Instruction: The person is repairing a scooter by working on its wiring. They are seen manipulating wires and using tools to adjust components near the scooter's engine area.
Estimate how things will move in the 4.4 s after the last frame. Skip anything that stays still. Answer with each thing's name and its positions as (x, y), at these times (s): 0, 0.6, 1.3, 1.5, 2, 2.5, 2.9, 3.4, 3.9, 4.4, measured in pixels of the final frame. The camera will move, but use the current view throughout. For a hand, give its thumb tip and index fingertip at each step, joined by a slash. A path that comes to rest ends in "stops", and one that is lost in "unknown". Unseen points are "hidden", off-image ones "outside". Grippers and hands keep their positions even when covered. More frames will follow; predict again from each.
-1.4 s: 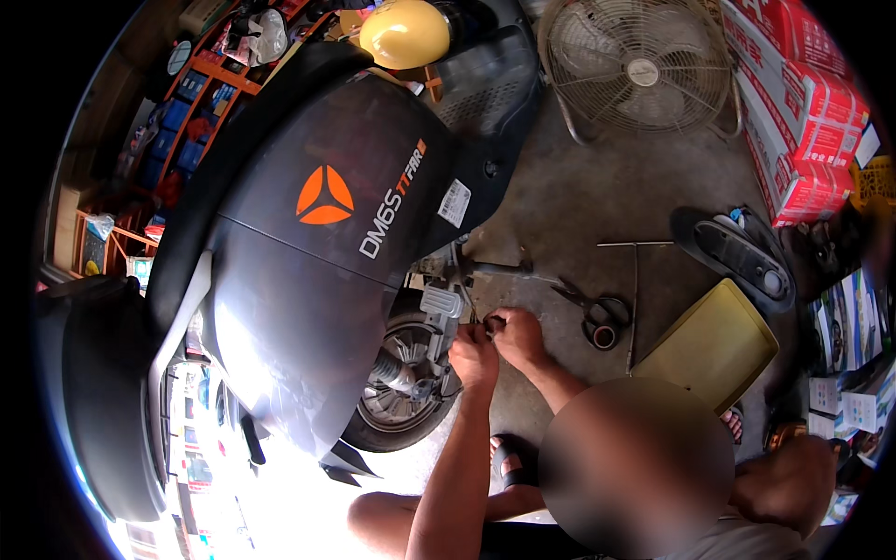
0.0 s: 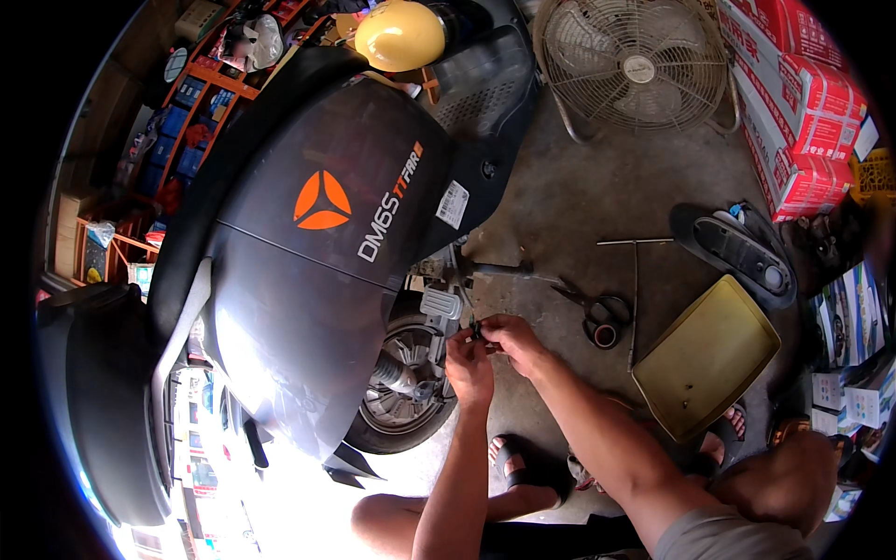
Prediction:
left hand: (478, 343)/(472, 335) (479, 332)/(480, 328) (484, 322)/(478, 332) (481, 323)/(477, 332) (482, 331)/(479, 334) (475, 342)/(469, 335) (472, 335)/(469, 330) (479, 328)/(472, 331) (479, 333)/(476, 331) (489, 323)/(478, 330)
right hand: (480, 328)/(479, 328) (491, 318)/(488, 326) (495, 324)/(489, 330) (496, 328)/(492, 333) (501, 320)/(501, 316) (482, 325)/(478, 331) (484, 336)/(481, 332) (479, 336)/(487, 329) (495, 327)/(489, 333) (494, 333)/(494, 341)

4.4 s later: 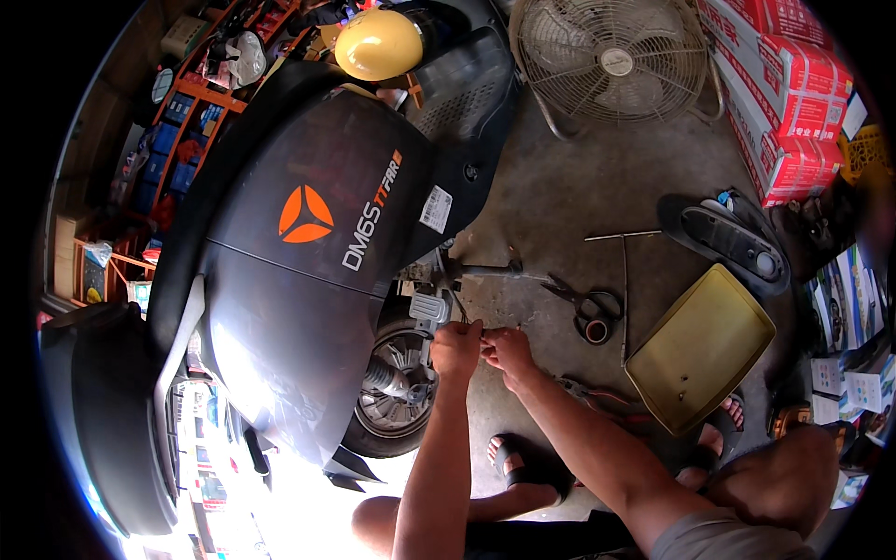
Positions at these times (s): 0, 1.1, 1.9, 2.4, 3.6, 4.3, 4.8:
left hand: (479, 325)/(469, 331) (473, 331)/(467, 335) (477, 345)/(467, 337) (464, 343)/(467, 337) (481, 332)/(472, 335) (479, 331)/(470, 336) (477, 343)/(471, 337)

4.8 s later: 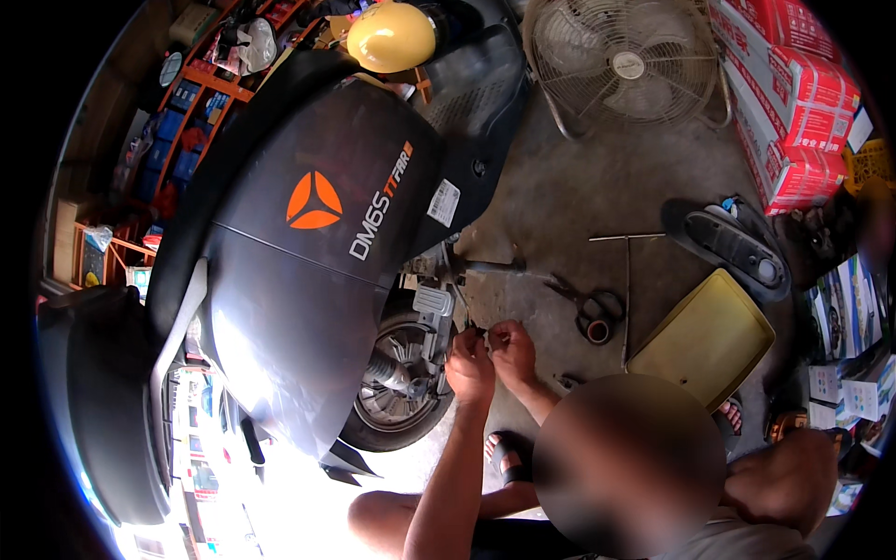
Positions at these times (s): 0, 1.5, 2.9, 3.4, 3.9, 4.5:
right hand: (494, 333)/(492, 329) (476, 345)/(484, 334) (477, 330)/(479, 330) (485, 331)/(488, 318) (482, 332)/(482, 332) (478, 331)/(474, 333)

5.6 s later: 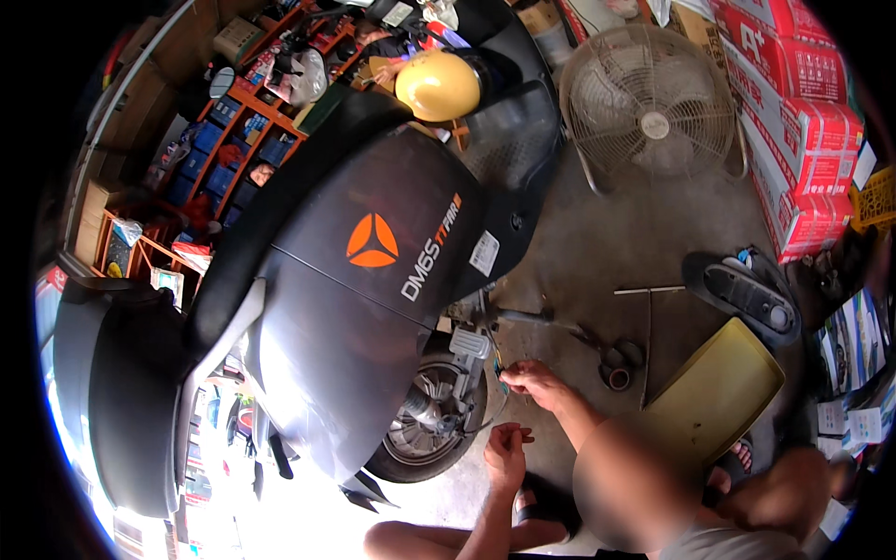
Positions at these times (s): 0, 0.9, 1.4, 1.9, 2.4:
left hand: (516, 432)/(518, 427) (521, 443)/(523, 439) (524, 446)/(525, 441) (527, 450)/(529, 445) (522, 504)/(528, 489)
right hand: (501, 375)/(504, 380) (511, 378)/(521, 367) (506, 373)/(507, 375) stops

